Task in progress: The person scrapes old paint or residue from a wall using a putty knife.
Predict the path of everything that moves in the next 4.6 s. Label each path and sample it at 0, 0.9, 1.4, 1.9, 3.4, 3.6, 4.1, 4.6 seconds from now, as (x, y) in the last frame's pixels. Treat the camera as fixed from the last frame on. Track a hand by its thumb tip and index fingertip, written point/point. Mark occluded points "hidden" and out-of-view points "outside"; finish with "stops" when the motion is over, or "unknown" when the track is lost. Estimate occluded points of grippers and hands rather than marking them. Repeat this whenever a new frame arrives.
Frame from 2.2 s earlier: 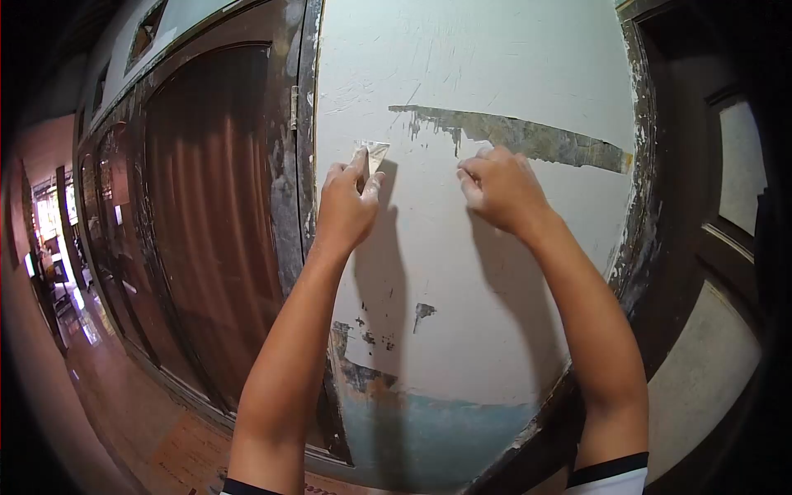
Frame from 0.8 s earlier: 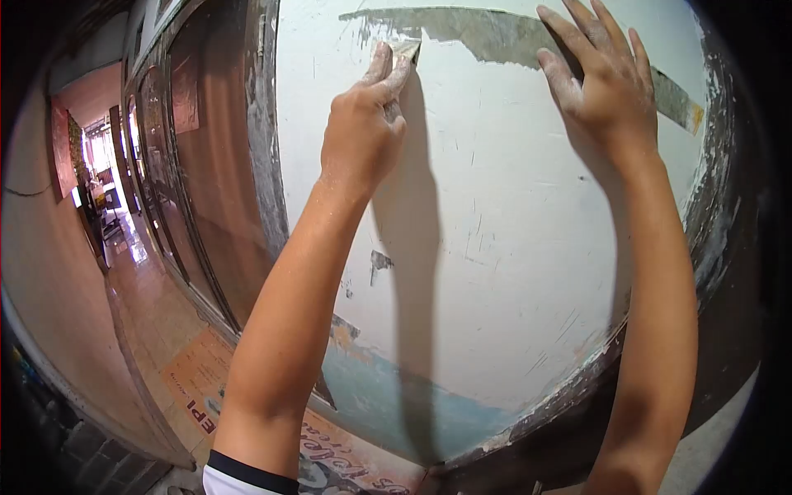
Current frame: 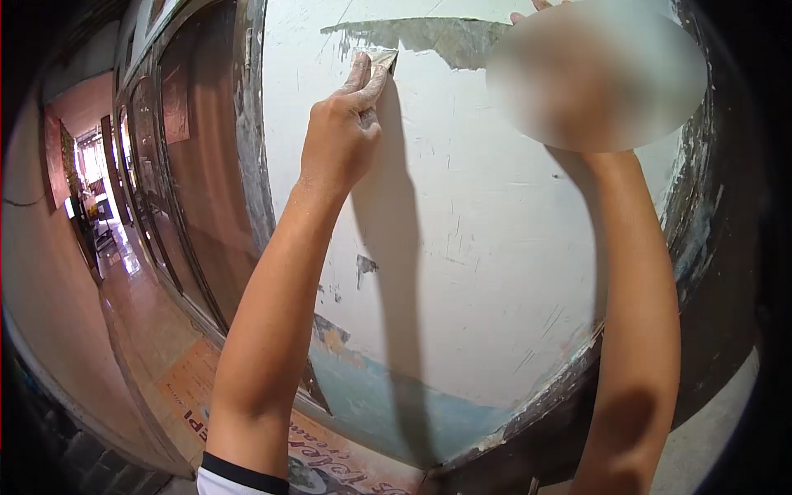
metal putty knife: (379, 64) (379, 55) (376, 75) (373, 90) (379, 71) (380, 75) (385, 66) (386, 63)
left hand: (363, 105)/(384, 67) (362, 99)/(382, 61) (360, 125)/(383, 82) (357, 137)/(379, 97) (361, 118)/(381, 87) (363, 123)/(382, 85) (368, 106)/(392, 76) (367, 109)/(391, 75)

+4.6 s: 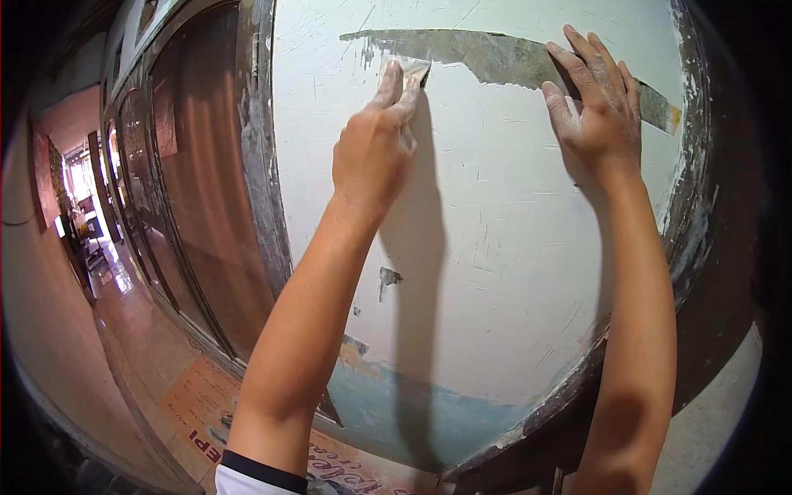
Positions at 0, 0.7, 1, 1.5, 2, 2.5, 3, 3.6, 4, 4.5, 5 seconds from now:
metal putty knife: (411, 73) (405, 103) (405, 95) (411, 84) (413, 78) (410, 99) (410, 98) (411, 96) (411, 93) (413, 86) (415, 81)
left hand: (392, 119)/(416, 85) (393, 154)/(414, 111) (395, 151)/(414, 106) (395, 133)/(414, 94) (400, 124)/(420, 94) (396, 154)/(419, 110) (396, 153)/(416, 109) (399, 156)/(422, 108) (398, 144)/(418, 101) (397, 140)/(416, 102) (400, 131)/(419, 94)

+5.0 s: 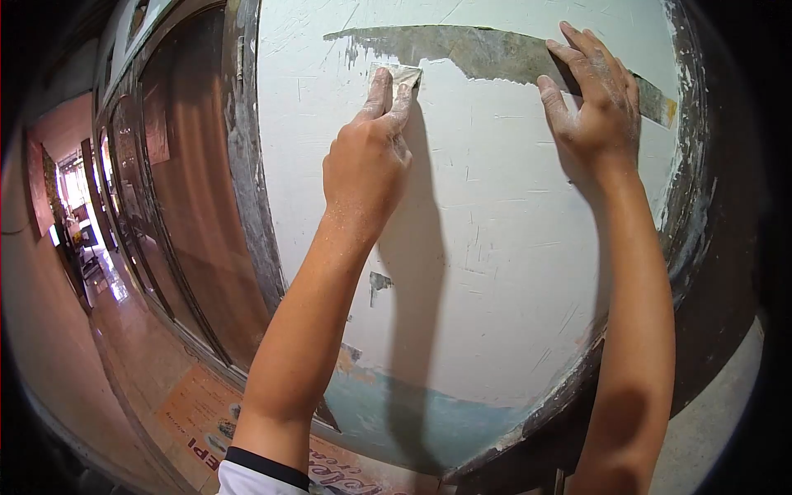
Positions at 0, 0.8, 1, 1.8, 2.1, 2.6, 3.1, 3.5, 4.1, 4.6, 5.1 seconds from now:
metal putty knife: (400, 79) (398, 106) (399, 95) (402, 83) (404, 77) (401, 99) (403, 91) (406, 84) (404, 94) (411, 81) (410, 75)
left hand: (385, 131)/(404, 93) (385, 157)/(403, 120) (384, 150)/(403, 108) (388, 135)/(410, 98) (388, 126)/(411, 96) (390, 155)/(410, 111) (390, 147)/(412, 107) (390, 133)/(412, 99) (397, 146)/(415, 108) (395, 134)/(414, 98) (395, 125)/(413, 90)
right hand: (552, 80)/(551, 41) (552, 79)/(551, 42) (553, 79)/(551, 42) (552, 80)/(551, 43) (553, 80)/(551, 43) (552, 79)/(552, 44) (546, 83)/(560, 49) (547, 85)/(560, 49) (547, 85)/(562, 51) (556, 75)/(566, 49) (553, 79)/(554, 43)

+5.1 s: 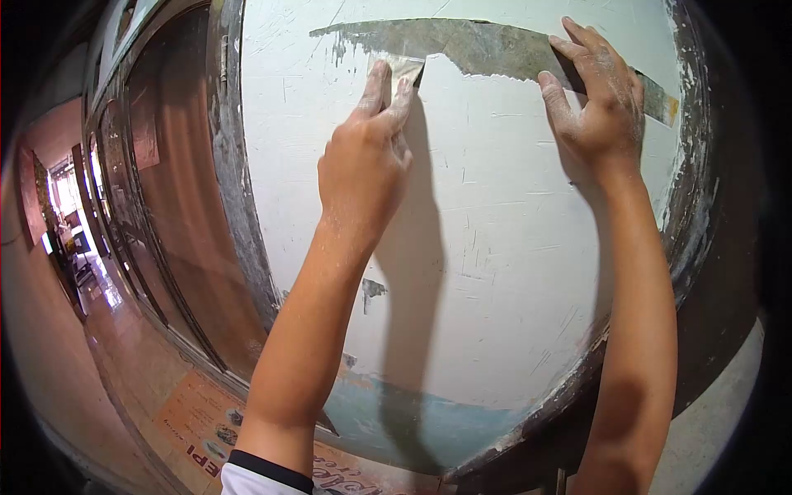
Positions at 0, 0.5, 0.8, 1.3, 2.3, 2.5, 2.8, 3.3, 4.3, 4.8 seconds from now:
metal putty knife: (401, 72) (399, 86) (402, 70) (398, 98) (405, 64) (403, 78) (401, 96) (409, 68) (408, 81) (407, 85)
left hand: (385, 125)/(404, 88) (385, 144)/(406, 101) (388, 125)/(407, 86) (384, 160)/(406, 114) (391, 124)/(411, 83) (386, 137)/(408, 93) (387, 165)/(409, 111) (393, 123)/(413, 81) (391, 140)/(413, 96) (390, 145)/(412, 98)

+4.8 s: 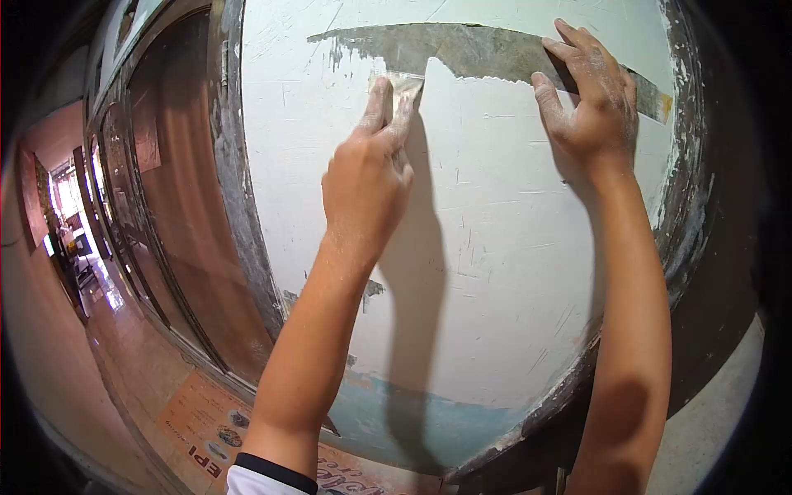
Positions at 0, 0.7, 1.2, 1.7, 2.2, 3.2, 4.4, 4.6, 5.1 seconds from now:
metal putty knife: (401, 89) (404, 78) (401, 103) (404, 88) (405, 76) (409, 68) (411, 74) (412, 69) (410, 109)
left hand: (385, 148)/(406, 102) (388, 136)/(409, 94) (386, 164)/(407, 116) (389, 148)/(412, 104) (391, 134)/(412, 91) (396, 121)/(415, 90) (397, 139)/(419, 90) (395, 131)/(418, 85) (398, 181)/(420, 128)

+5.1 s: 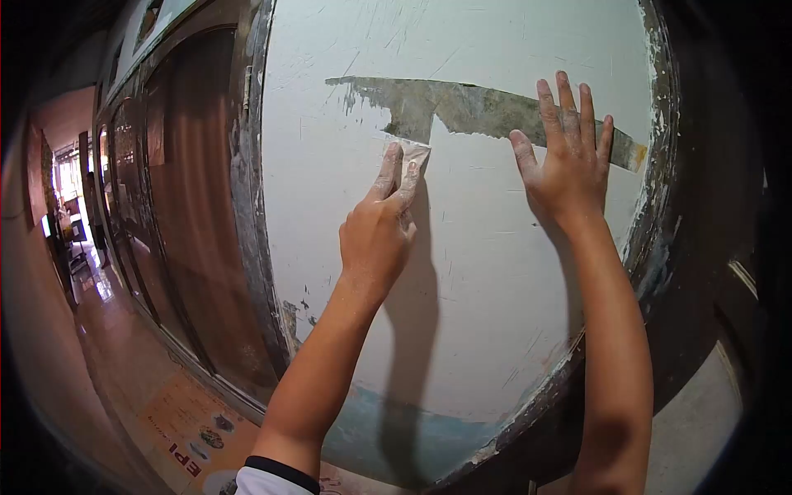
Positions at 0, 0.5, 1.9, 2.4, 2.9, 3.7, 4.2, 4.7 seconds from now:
metal putty knife: (408, 155) (414, 120) (410, 155) (415, 137) (413, 149) (416, 131) (413, 158) (418, 131)
left hand: (393, 215)/(416, 172) (397, 172)/(418, 133) (396, 214)/(418, 169) (401, 198)/(421, 153) (398, 208)/(420, 162) (399, 188)/(421, 145) (398, 218)/(419, 171) (402, 191)/(421, 145)

